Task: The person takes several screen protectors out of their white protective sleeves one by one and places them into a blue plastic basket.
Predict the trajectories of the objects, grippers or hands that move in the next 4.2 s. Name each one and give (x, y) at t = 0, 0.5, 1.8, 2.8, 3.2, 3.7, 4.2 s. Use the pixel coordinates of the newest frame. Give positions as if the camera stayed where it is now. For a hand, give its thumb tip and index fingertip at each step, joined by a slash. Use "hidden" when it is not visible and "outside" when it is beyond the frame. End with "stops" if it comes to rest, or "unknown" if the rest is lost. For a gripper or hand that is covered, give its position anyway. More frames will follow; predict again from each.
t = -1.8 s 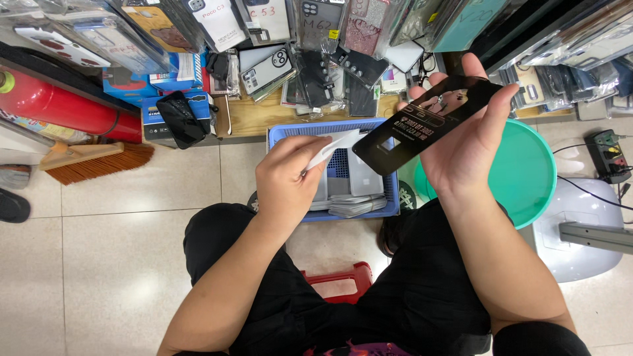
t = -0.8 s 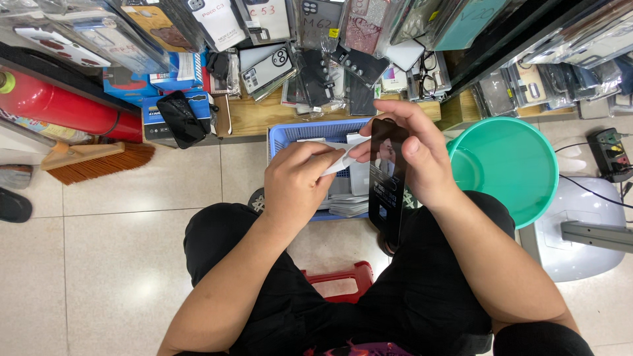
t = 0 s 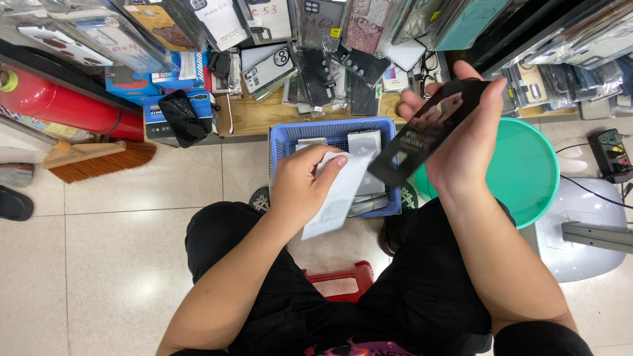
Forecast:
black glass screen protector: (427, 132) (413, 123) hidden hidden hidden hidden hidden
white protective sleeve: (338, 193) (336, 162) (336, 194) (345, 191) (321, 171) (323, 157) (360, 173)
left hand: (341, 159)/(343, 158) (343, 158)/(345, 155) (333, 153)/(335, 159) (353, 164)/(345, 166) (316, 135)/(310, 153) (276, 123)/(294, 142) (345, 163)/(326, 180)
right hand: (504, 87)/(457, 67) (487, 87)/(456, 80) (347, 173)/(345, 140) (353, 155)/(351, 149) (324, 209)/(326, 209) (317, 208)/(320, 218) (376, 140)/(369, 153)

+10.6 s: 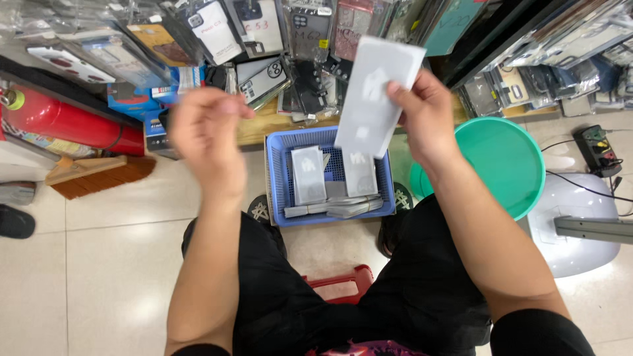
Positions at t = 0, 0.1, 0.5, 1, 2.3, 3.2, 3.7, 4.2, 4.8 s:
black glass screen protector: hidden hidden hidden hidden (361, 134) (358, 159) (331, 191) (313, 176) (299, 171)
white protective sleeve: (379, 97) (367, 110) (310, 144) (297, 145) (353, 197) (346, 230) (331, 249) (277, 135) (259, 127)
left hand: (240, 106)/(243, 107) (272, 118)/(275, 112) (306, 127)/(303, 140) (266, 126)/(326, 123) (370, 181)/(381, 176) (326, 166)/(385, 175) (306, 148)/(358, 156) (279, 137)/(330, 137) (264, 135)/(304, 125)
right hand: (388, 88)/(392, 86) (378, 95)/(382, 93) (319, 139)/(319, 140) (312, 182)/(313, 200) (391, 129)/(330, 105) (405, 80)/(349, 88) (359, 117)/(322, 126) (337, 150)/(319, 103) (316, 202)/(288, 153)

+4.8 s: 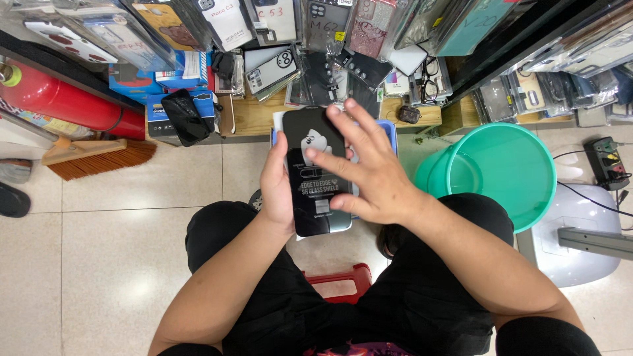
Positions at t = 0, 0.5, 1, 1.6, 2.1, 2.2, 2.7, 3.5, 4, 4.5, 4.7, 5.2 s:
black glass screen protector: (316, 172) (287, 153) (296, 157) (330, 182) (316, 169) (301, 160) (316, 170) (312, 166) (316, 168) (339, 194) (343, 194) (332, 181)
white protective sleeve: (278, 123) (243, 108) (254, 111) (297, 130) (278, 119) (259, 113) (278, 121) (275, 116) (280, 124) (324, 145) (328, 150) (298, 140)
left hand: (283, 132)/(326, 124) (246, 118)/(311, 117) (254, 119)/(314, 118) (299, 141)/(351, 147) (279, 133)/(332, 127) (260, 125)/(320, 121) (279, 133)/(329, 126) (276, 130)/(329, 133) (277, 130)/(336, 128) (322, 154)/(364, 175) (324, 155)/(373, 175) (302, 152)/(356, 153)
right hand: (335, 207)/(308, 154) (316, 268)/(281, 222) (325, 259)/(289, 220) (357, 188)/(324, 146) (341, 218)/(316, 161) (325, 251)/(292, 204) (328, 231)/(293, 195) (333, 235)/(303, 182) (317, 245)/(284, 208) (354, 204)/(328, 148) (360, 193)/(339, 134) (366, 172)/(351, 111)

